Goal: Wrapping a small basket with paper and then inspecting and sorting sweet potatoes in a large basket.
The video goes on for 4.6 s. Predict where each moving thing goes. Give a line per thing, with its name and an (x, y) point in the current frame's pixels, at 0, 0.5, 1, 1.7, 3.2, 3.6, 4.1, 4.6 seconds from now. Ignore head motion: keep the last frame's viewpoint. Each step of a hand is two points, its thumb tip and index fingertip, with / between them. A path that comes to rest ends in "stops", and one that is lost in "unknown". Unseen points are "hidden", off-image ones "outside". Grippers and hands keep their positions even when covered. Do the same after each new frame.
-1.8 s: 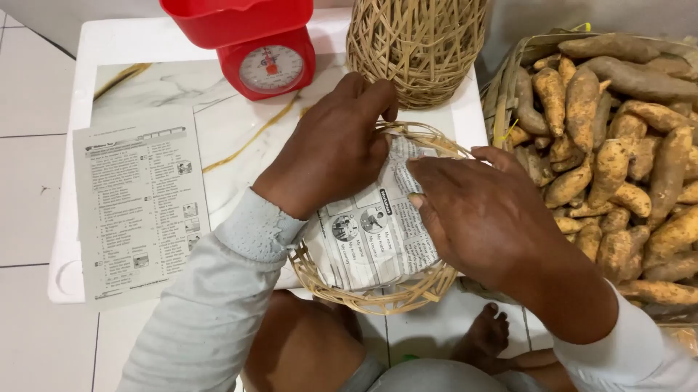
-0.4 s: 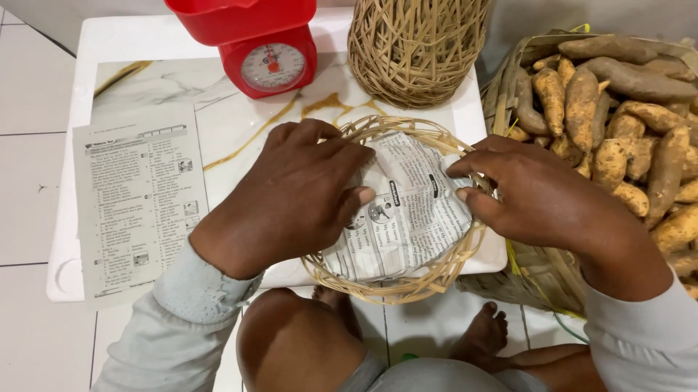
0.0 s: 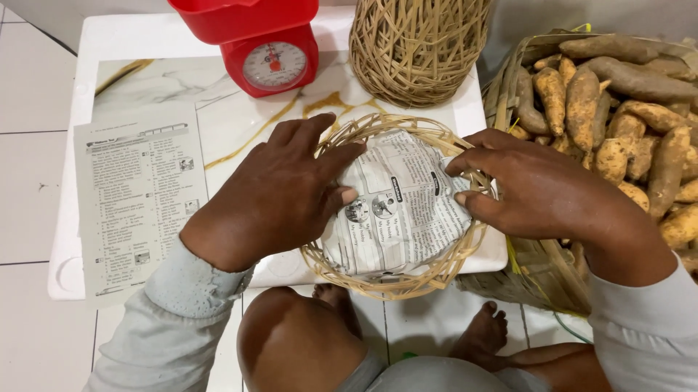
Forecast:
left hand: (350, 196)/(360, 144) (326, 244)/(353, 150) (331, 240)/(369, 150) (332, 248)/(371, 160) (328, 239)/(359, 151) (326, 240)/(368, 155) (328, 241)/(368, 155) (323, 211)/(291, 115)
right hand: (461, 199)/(451, 173) (466, 207)/(449, 170) (442, 162)/(403, 131) (385, 145)/(375, 141) (418, 147)/(410, 134) (480, 202)/(465, 189) (463, 208)/(461, 208) (479, 177)/(471, 144)

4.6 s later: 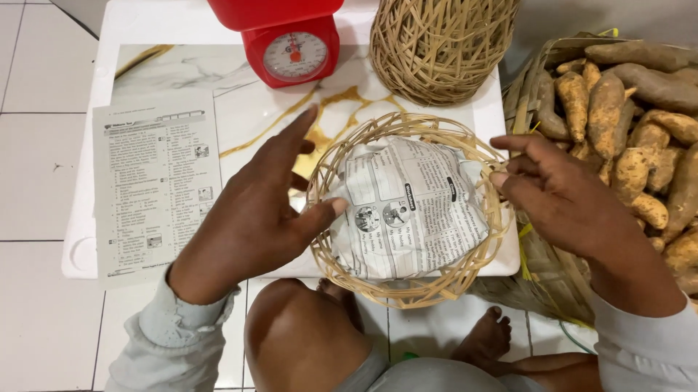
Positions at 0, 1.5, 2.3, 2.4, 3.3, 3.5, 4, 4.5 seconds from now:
small woven bamboo basket: (408, 210) (254, 354) (266, 314) (263, 310) (248, 306) (251, 300) (248, 302) (246, 307)
crumpled printed paper sheet: (408, 207) (245, 352) (263, 309) (260, 305) (245, 292) (243, 290) (242, 297) (244, 304)
left hand: (342, 205)/(315, 106) outside/(205, 363) (236, 353)/(237, 309) (230, 348)/(231, 303) (287, 308)/(254, 281) (289, 304)/(264, 272) (288, 305)/(252, 274) (286, 310)/(245, 275)
right hand: (499, 179)/(492, 145) (304, 308)/(304, 313) (340, 331)/(327, 291) (355, 327)/(346, 289) (336, 347)/(322, 318) (321, 340)/(310, 317) stops

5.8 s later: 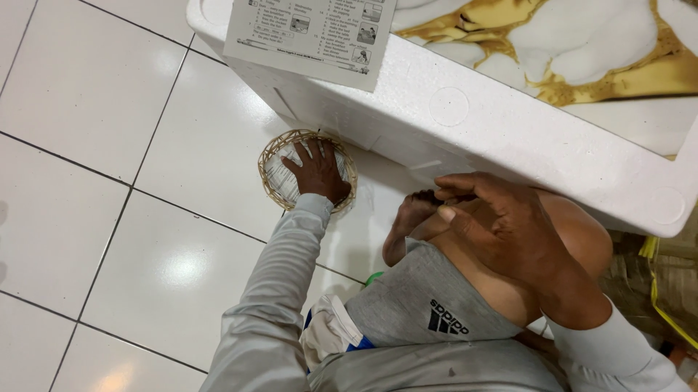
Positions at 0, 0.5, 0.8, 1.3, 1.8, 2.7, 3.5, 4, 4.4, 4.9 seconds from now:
small woven bamboo basket: (308, 171) (306, 174) (304, 174) (301, 163) (306, 160) (334, 153) (334, 153) (334, 153) hidden hidden
crumpled printed paper sheet: (305, 169) (309, 169) (308, 169) (306, 156) (312, 152) (332, 158) (332, 158) hidden hidden hidden
left hand: (349, 184)/(324, 141) (340, 201)/(309, 148) (335, 197)/(306, 149) (334, 178)/(298, 138) (343, 174)/(316, 137) (636, 174)/(634, 164) (630, 190)/(625, 173) outside outside outside
right hand: (443, 213)/(437, 181) (443, 216)/(437, 184) (441, 218)/(437, 182) (440, 223)/(436, 189) (501, 190)/(488, 172) outside outside outside outside outside

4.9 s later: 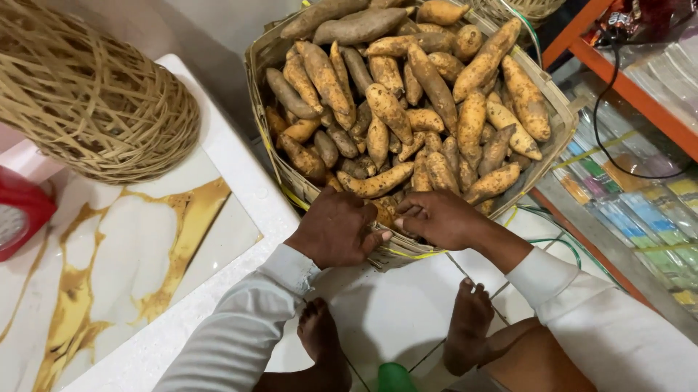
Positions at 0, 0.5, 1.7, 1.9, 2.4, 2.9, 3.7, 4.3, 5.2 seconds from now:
large woven basket of sweet potatoes: (406, 114) (394, 123) (398, 122) (405, 123) (403, 111) (395, 111) (400, 115) stops
left hand: (387, 234)/(366, 226) (388, 233)/(368, 232) (386, 223)/(367, 225) (374, 192)/(372, 204) (316, 113)/(316, 113) (296, 104)/(301, 114) (302, 107)/(302, 113) (305, 109)/(306, 113) (296, 111)/(297, 107)
right hand: (402, 222)/(399, 213) (402, 215)/(401, 205) (407, 227)/(411, 233) (408, 231)/(425, 240) (414, 225)/(426, 231) (509, 107)/(511, 119) (502, 110)/(510, 126) (489, 135)/(486, 135) (472, 128)/(470, 129)

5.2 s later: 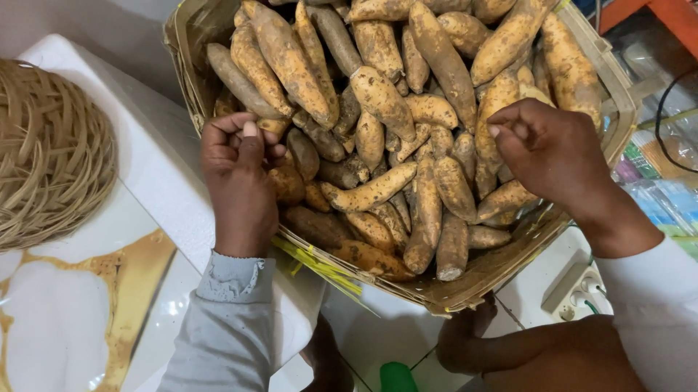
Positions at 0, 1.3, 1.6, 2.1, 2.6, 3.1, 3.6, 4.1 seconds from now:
large woven basket of sweet potatoes: (398, 118) (397, 121) (394, 117) (399, 118) (399, 120) (402, 121) (407, 106) (407, 106)
long orange sweet potato: (426, 201) (449, 159) (461, 152) (473, 143) (470, 115) (422, 94) (377, 117) (338, 121)
left hand: (251, 127)/(252, 122) (276, 127)/(274, 128) (296, 132)/(291, 140) (294, 131)/(286, 156) (290, 130)/(283, 156) (289, 129)/(284, 151) (295, 127)/(308, 130) (315, 107)/(305, 111)
right hand: (496, 130)/(492, 129) (494, 153)/(473, 144) (529, 146)/(498, 137) (546, 131)/(528, 142) (539, 119)/(532, 133) (491, 121)/(469, 87) (443, 73)/(422, 95) (388, 119)/(385, 118)

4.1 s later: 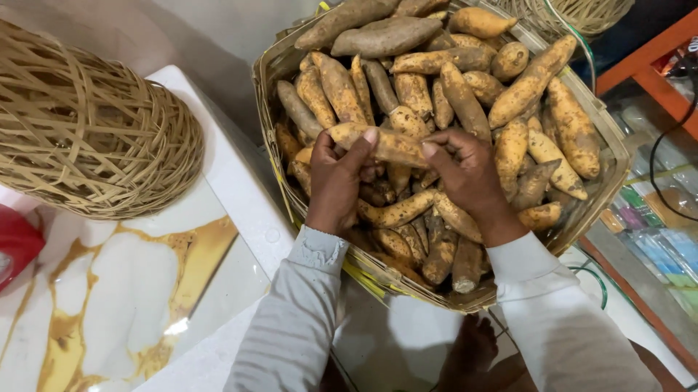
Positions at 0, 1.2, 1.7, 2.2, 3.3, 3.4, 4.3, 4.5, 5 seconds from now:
long orange sweet potato: (381, 145) (404, 159) (406, 152) (410, 156) (414, 174) (414, 173) (411, 163) (409, 161) (414, 165)
left hand: (369, 130)/(357, 134) (406, 155)/(396, 149) (412, 152)/(367, 130) (409, 154)/(403, 137) (405, 154)/(406, 143) (404, 155)/(405, 144) (415, 176)/(396, 136) (412, 166)/(403, 138) (421, 171)/(396, 131)
right hand: (422, 146)/(419, 146) (425, 161)/(412, 155) (421, 177)/(419, 147) (424, 183)/(421, 156) (431, 197)/(417, 171) (430, 197)/(417, 167) (418, 209)/(428, 157) (422, 210)/(430, 159) (418, 216)/(427, 177)

